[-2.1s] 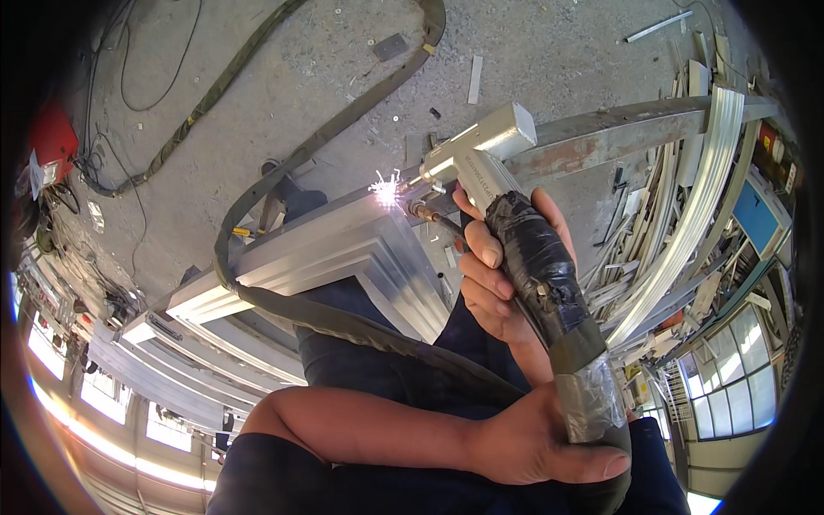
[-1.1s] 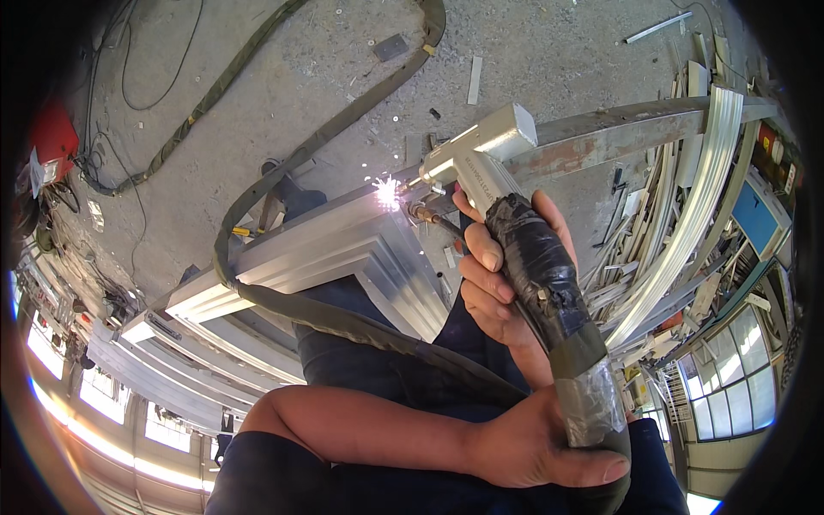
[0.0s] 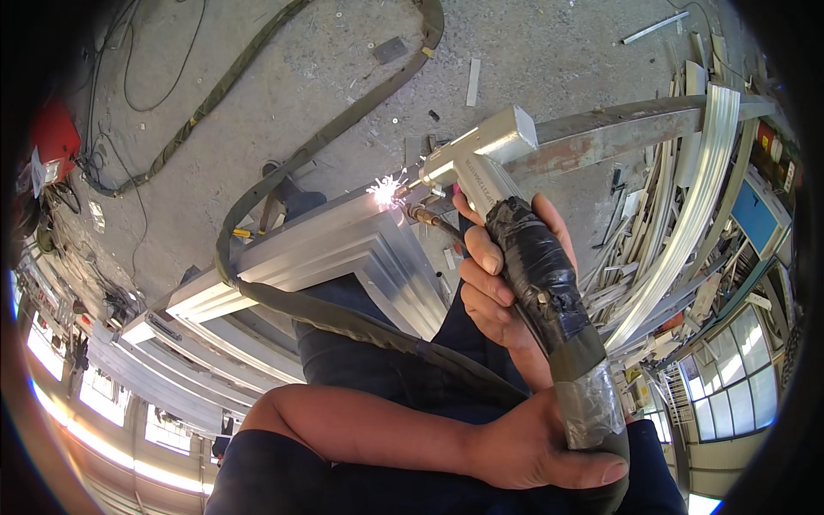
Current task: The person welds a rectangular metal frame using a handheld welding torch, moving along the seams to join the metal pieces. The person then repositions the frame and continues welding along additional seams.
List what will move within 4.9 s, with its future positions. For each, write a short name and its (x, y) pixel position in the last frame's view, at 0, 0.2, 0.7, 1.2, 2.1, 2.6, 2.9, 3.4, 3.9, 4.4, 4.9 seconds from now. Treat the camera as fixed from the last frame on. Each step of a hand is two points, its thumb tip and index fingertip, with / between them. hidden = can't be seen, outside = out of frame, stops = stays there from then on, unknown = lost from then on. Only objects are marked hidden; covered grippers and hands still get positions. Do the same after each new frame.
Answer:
handheld welding torch with taped grip: (510, 216) (510, 218) (510, 221) (511, 225) (513, 230) (514, 234) (514, 235) (516, 238) (523, 235) (546, 218) (537, 213)
long green sleeved hose: (309, 309) (309, 311) (308, 312) (308, 316) (308, 318) (307, 320) (307, 320) (306, 323) (312, 323) (337, 314) (362, 299)
left hand: (613, 471)/(631, 421) (611, 473)/(629, 425) (611, 478)/(631, 427) (609, 483)/(629, 430) (608, 488)/(629, 435) (606, 490)/(627, 434) (604, 492)/(625, 435) (605, 494)/(626, 433) (612, 490)/(628, 445) (622, 451)/(631, 419) (627, 394)/(629, 374)
right hand: (543, 199)/(451, 195) (543, 200)/(451, 195) (545, 202)/(449, 199) (544, 205)/(450, 203) (549, 210)/(452, 206) (549, 213)/(451, 207) (548, 215)/(451, 211) (551, 217)/(453, 213) (556, 213)/(484, 211) (566, 199)/(510, 189) (550, 202)/(502, 192)

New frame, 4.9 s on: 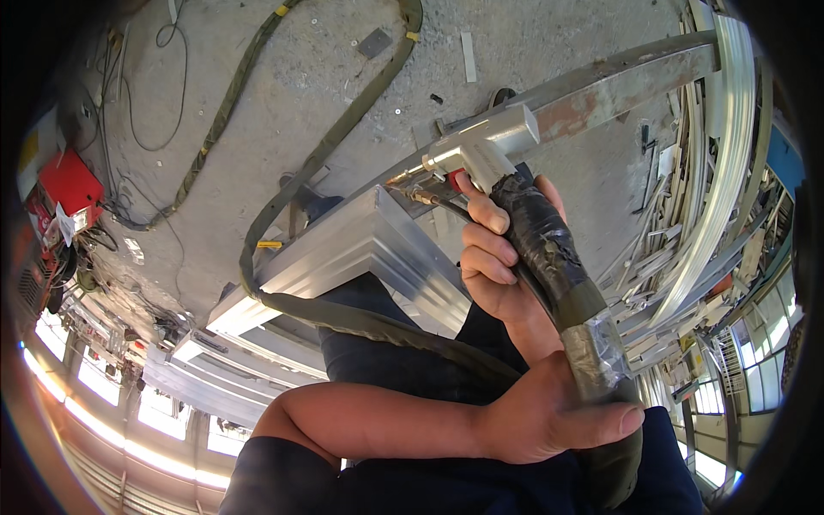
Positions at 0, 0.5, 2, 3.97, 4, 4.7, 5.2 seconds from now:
handheld welding torch with taped grip: (514, 196) (512, 194) (509, 198) (534, 209) (533, 207) (526, 192) (520, 187)
long green sleeved hose: (322, 314) (330, 308) (334, 314) (364, 308) (362, 308) (375, 287) (372, 284)
left hand: (630, 422)/(644, 387) (630, 416)/(632, 389) (630, 430)/(627, 403) (635, 408)/(646, 377) (634, 407)/(645, 375) (640, 385)/(640, 368) (642, 385)/(641, 367)
right hand: (544, 177)/(477, 175) (541, 178)/(454, 174) (534, 180)/(474, 179) (548, 182)/(492, 183) (548, 183)/(491, 182) (538, 175)/(486, 175) (532, 172)/(483, 175)

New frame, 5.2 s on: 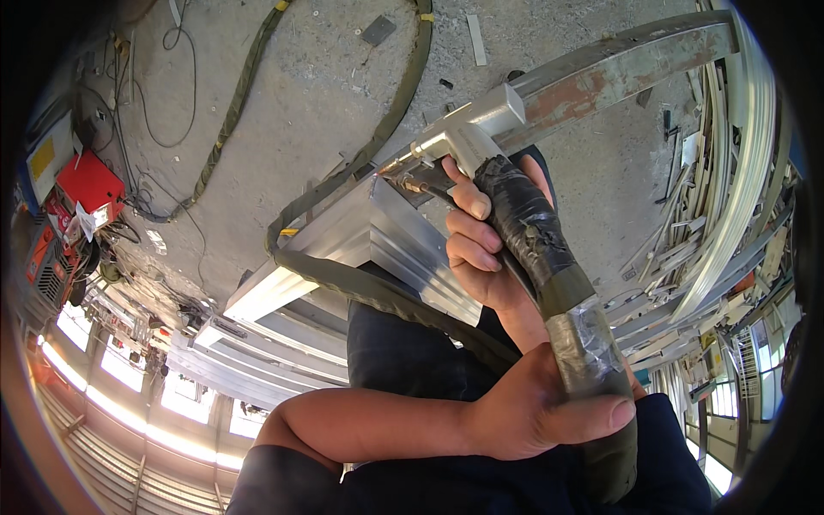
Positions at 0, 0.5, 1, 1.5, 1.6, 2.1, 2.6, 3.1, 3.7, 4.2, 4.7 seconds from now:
handheld welding torch with taped grip: (500, 176) (495, 175) (496, 183) (499, 197) (500, 200) (502, 213) (498, 214) (398, 252) (293, 174) (193, 277) (253, 204)
rectangular silver metal frame: (337, 234) (337, 234) (337, 234) (337, 234) (337, 234) (337, 234) (337, 234) (329, 241) (327, 258) (291, 274) (312, 261)
long green sleeved hose: (341, 278) (339, 277) (335, 282) (333, 293) (332, 295) (325, 304) (301, 317) (270, 315) (272, 269) (248, 275) (259, 255)
left hand: (625, 412)/(632, 385) (626, 415)/(634, 385) (628, 437)/(632, 397) (626, 461)/(633, 419) (625, 467)/(632, 424) (625, 493)/(636, 443) outside/(628, 468) (312, 236)/(303, 228) (280, 247)/(272, 244) (280, 246)/(262, 240) (281, 244)/(264, 242)
right hand: (525, 158)/(465, 164) (520, 156)/(462, 162) (524, 161)/(461, 167) (535, 172)/(439, 179) (535, 174)/(438, 181) (539, 178)/(437, 190) (550, 164)/(431, 178) (449, 204)/(340, 242) (294, 125)/(273, 185) (163, 254)/(205, 270) (235, 171)/(262, 216)

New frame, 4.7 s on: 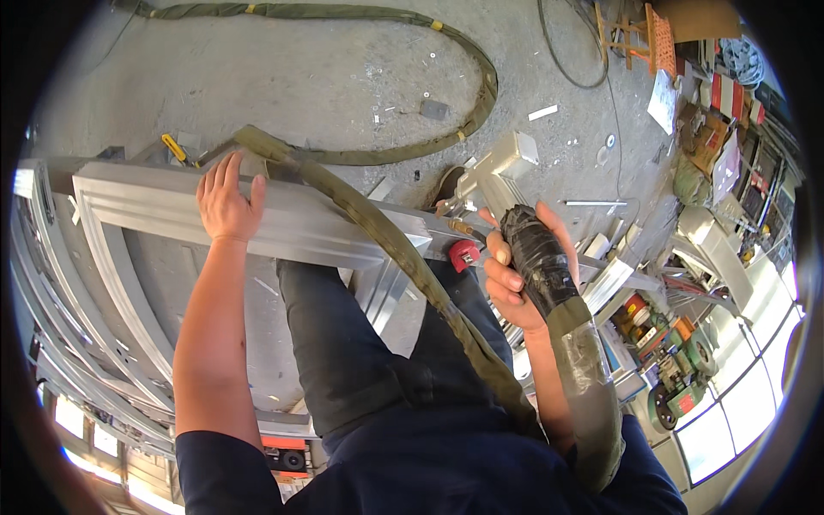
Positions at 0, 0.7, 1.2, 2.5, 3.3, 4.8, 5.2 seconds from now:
handheld welding torch with taped grip: (520, 220) (533, 216) (514, 215) (502, 208) (507, 212) (517, 213) (518, 215)
rectangular silver metal frame: (266, 219) (286, 218) (281, 225) (286, 221) (289, 224) stops
long green sleeved hose: (340, 192) (331, 255) (307, 283) (314, 271) (315, 276) (310, 281) (310, 282)
left hand: (258, 175)/(238, 152) (316, 214)/(282, 221) (285, 214)/(219, 180) (252, 208)/(238, 189) (251, 208)/(235, 191) (243, 208)/(227, 196) (243, 208)/(227, 196)
right hand: (545, 209)/(478, 211) (558, 207)/(498, 204) (537, 200)/(487, 208) (525, 195)/(466, 200) (528, 202)/(471, 205) (536, 206)/(486, 204) (537, 207)/(486, 205)

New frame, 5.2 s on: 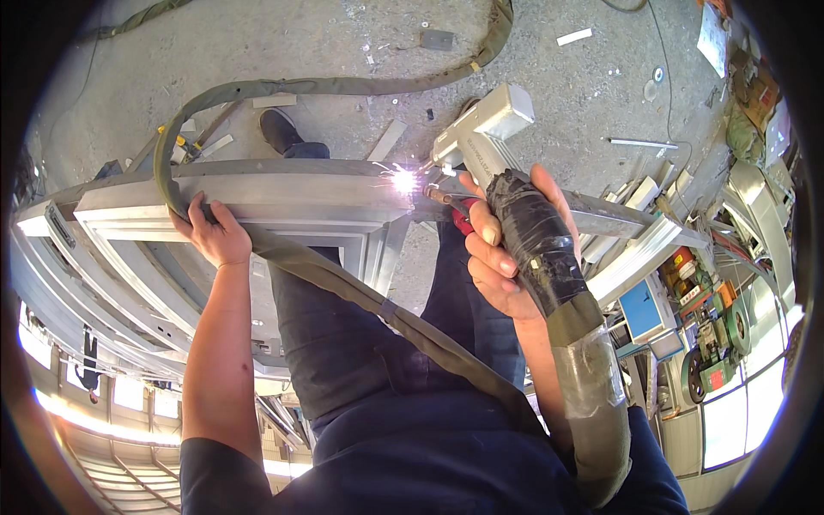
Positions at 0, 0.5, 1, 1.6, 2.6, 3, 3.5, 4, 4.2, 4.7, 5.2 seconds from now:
handheld welding torch with taped grip: (511, 188) (523, 185) (518, 184) (519, 192) (525, 209) (528, 218) (536, 233) (537, 209) (535, 202) (528, 197) (526, 202)
right hand: (544, 174)/(459, 177) (554, 174)/(469, 169) (553, 173)/(468, 169) (551, 179)/(469, 176) (559, 194)/(471, 195) (561, 202)/(472, 203) (570, 217)/(478, 218) (571, 198)/(483, 193) (566, 190)/(481, 184) (560, 186)/(480, 180) (557, 192)/(478, 188)

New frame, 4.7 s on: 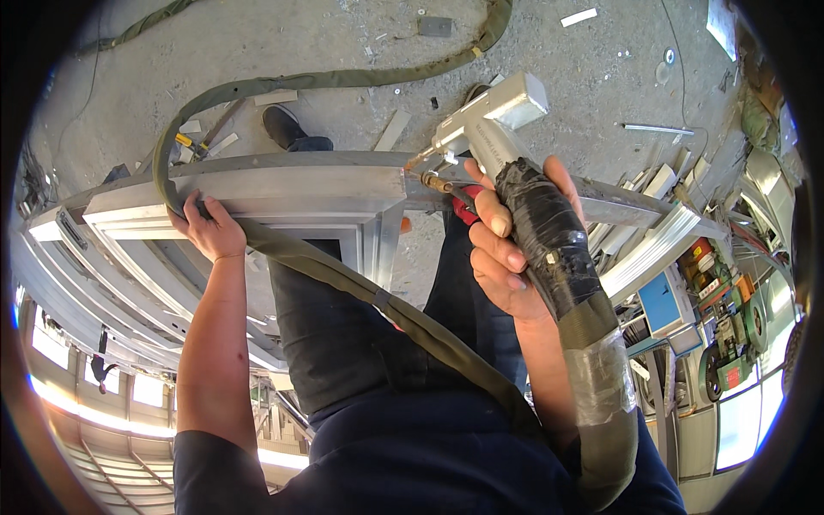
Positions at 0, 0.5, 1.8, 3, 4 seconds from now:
handheld welding torch with taped grip: (520, 178) (517, 184) (545, 207) (540, 201) (550, 223)
right hand: (557, 165)/(464, 161) (554, 171)/(460, 169) (579, 195)/(491, 181) (561, 193)/(516, 176) (580, 215)/(500, 200)

